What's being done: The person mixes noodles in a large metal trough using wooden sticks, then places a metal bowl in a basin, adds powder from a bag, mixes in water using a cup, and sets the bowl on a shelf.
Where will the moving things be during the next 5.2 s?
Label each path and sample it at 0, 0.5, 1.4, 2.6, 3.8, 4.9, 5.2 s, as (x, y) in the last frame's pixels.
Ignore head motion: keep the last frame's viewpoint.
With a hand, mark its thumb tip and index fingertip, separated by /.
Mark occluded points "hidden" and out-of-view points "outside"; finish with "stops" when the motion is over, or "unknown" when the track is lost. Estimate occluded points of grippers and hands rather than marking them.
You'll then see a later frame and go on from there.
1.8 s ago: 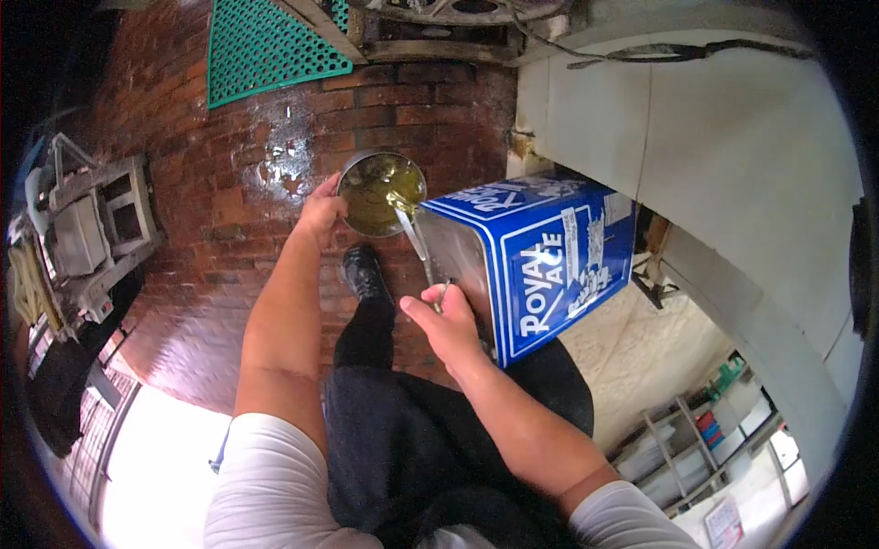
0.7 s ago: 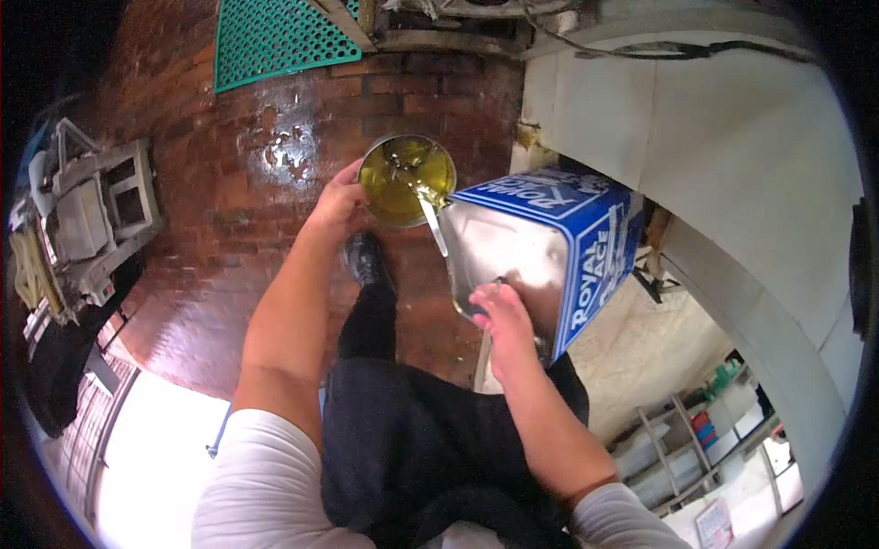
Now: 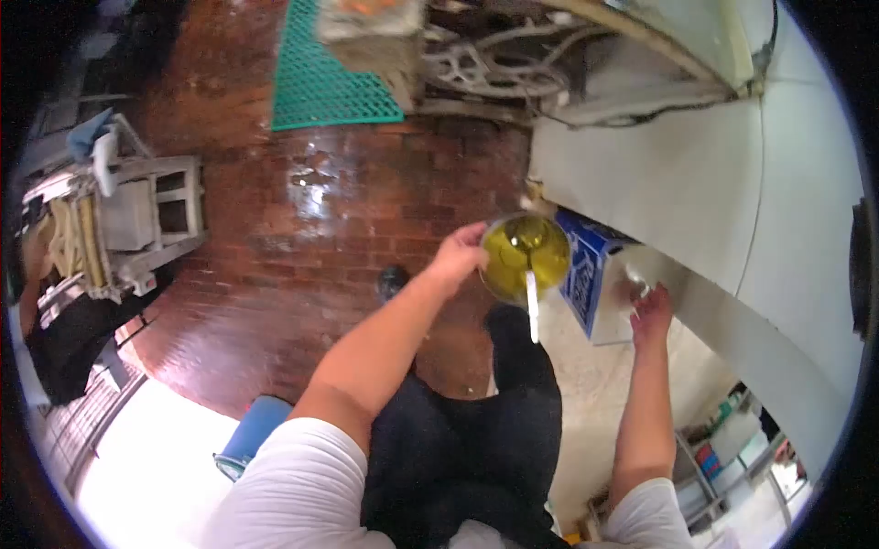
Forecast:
small metal oil pot with ladle: (525, 258) (358, 322) hidden hidden hidden hidden hidden
left hand: (483, 259)/(495, 227) (309, 333)/(322, 284) unknown
right hand: (656, 284)/(651, 284) (578, 285)/(595, 278) unknown

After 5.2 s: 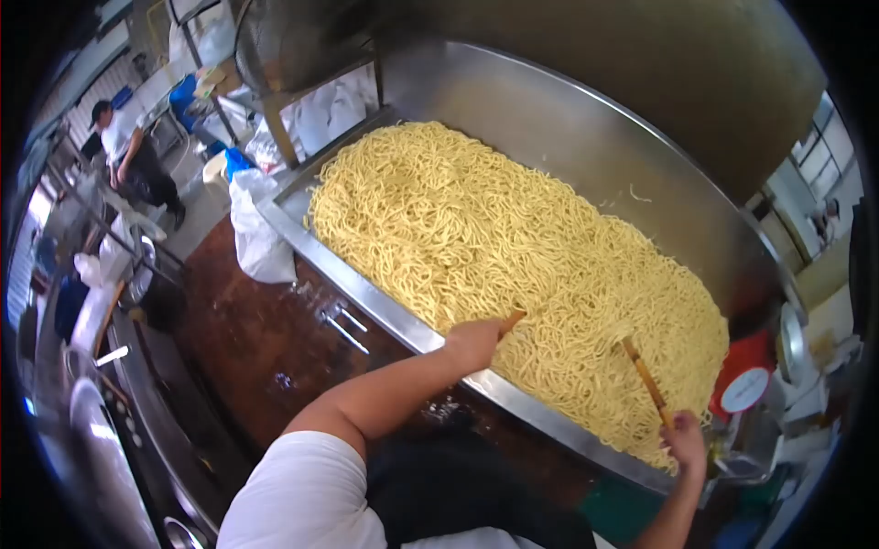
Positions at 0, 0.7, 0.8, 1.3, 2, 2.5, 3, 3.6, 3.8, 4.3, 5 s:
plain brown wooden stick: (508, 324) (333, 181) (292, 142) (300, 164) (282, 191) (268, 168) (474, 174) (354, 159) (399, 162) (376, 153) (391, 232)
bamboo stick with dark rings: (648, 383) (573, 222) (504, 207) (490, 217) (485, 230) (450, 226) (632, 316) (567, 265) (503, 190) (646, 348) (615, 376)
left hand: (496, 346)/(494, 330) (264, 186)/(275, 181) (245, 156)/(253, 151) (257, 168)/(254, 173) (229, 193)/(230, 199) (205, 176)/(212, 176) (465, 173)/(461, 172) (306, 154)/(298, 159) (377, 160)/(372, 158) (297, 148)/(293, 153) (342, 215)/(339, 211)
right hand: (662, 422)/(663, 420) (689, 279)/(698, 264) (586, 229)/(588, 217) (538, 237)/(541, 237) (564, 208)/(565, 202) (522, 248)/(525, 247) (702, 382)/(703, 378) (638, 303)/(636, 298) (531, 208)/(534, 207) (708, 414)/(707, 405) (660, 426)/(658, 428)

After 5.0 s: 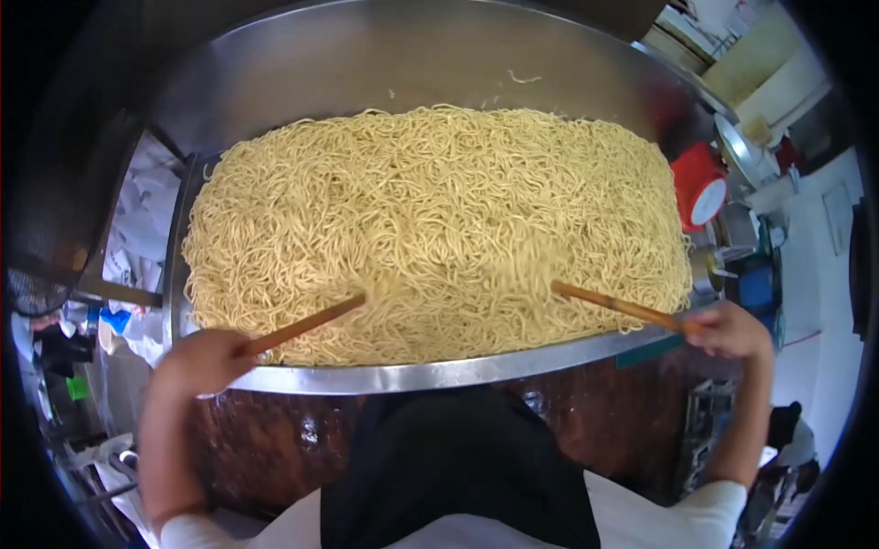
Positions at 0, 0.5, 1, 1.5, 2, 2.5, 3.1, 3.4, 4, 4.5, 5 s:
plain brown wooden stick: (302, 325) (234, 359) (195, 325) (154, 338) (279, 215) (556, 173) (467, 274) (544, 303) (460, 348) (653, 209) (659, 188)
bamboo stick with dark rings: (621, 306) (537, 336) (370, 234) (457, 280) (542, 289) (682, 226) (696, 250) (683, 263) (736, 303) (715, 250) (692, 183)
left hand: (247, 363)/(239, 356) (196, 408)/(190, 399) (182, 361)/(178, 358) (132, 415)/(133, 405) (186, 326)/(188, 312) (521, 186)/(506, 186) (404, 321)/(382, 317) (497, 329)/(480, 324) (380, 429)/(370, 413) (600, 271)/(576, 264) (623, 204)/(606, 199)
right hand: (690, 339)/(685, 332) (676, 350)/(659, 318) (465, 232)/(468, 221) (625, 320)/(612, 270) (651, 312)/(638, 291) (713, 250)/(709, 249) (743, 267)/(740, 268) (731, 300)/(724, 281) (787, 337)/(783, 322) (738, 279)/(734, 263) (699, 198)/(694, 197)

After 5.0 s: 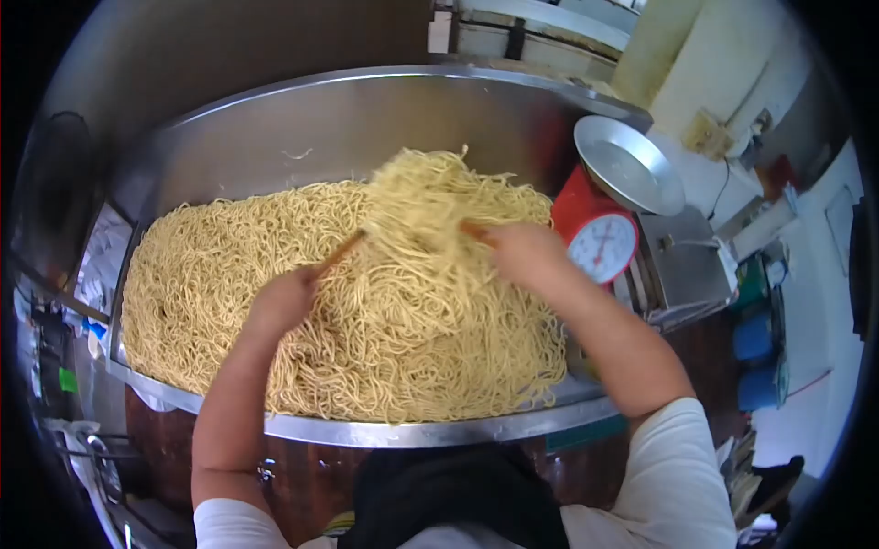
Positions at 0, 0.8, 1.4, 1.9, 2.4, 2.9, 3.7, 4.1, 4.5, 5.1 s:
plain brown wooden stick: (338, 255) (341, 355) (281, 408) (303, 391) (388, 388) (337, 423) (374, 470) stops
bamboo stick with dark rings: (478, 232) (582, 300) (581, 370) (571, 402) (618, 361) (630, 370) (492, 352) stops
left hand: (315, 279)/(314, 274) (276, 385)/(272, 385) (225, 449)/(225, 441) (220, 441)/(219, 429) (307, 418)/(298, 414) (273, 460)/(274, 446) (314, 474)/(296, 454) (332, 539)/(323, 522) outside/(312, 536) outside/(314, 537)
right hand: (498, 252)/(500, 252) (669, 345)/(665, 319) (700, 394)/(690, 360) (681, 417)/(673, 395) (690, 397)/(686, 372) (741, 408)/(747, 383) (451, 402)/(443, 373) (347, 506)/(330, 485) (421, 491)/(430, 484) (417, 453)/(416, 441)

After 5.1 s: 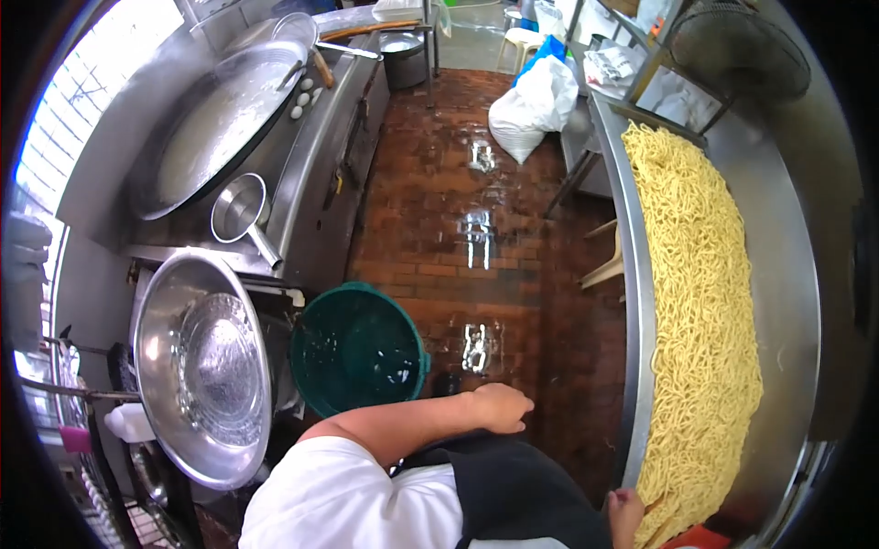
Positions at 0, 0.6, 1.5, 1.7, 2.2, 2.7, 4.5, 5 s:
left hand: (521, 426)/(524, 408) (485, 371)/(490, 352) (284, 186)/(285, 189) (200, 209)/(213, 207) (224, 232)/(246, 224) (216, 194)/(225, 189) (446, 95)/(444, 111) unknown
right hand: (611, 496)/(618, 493) (601, 425)/(607, 424) (478, 174)/(478, 174) (401, 163)/(412, 160) (231, 209)/(233, 204) (218, 199)/(223, 204) (524, 200)/(528, 209) unknown

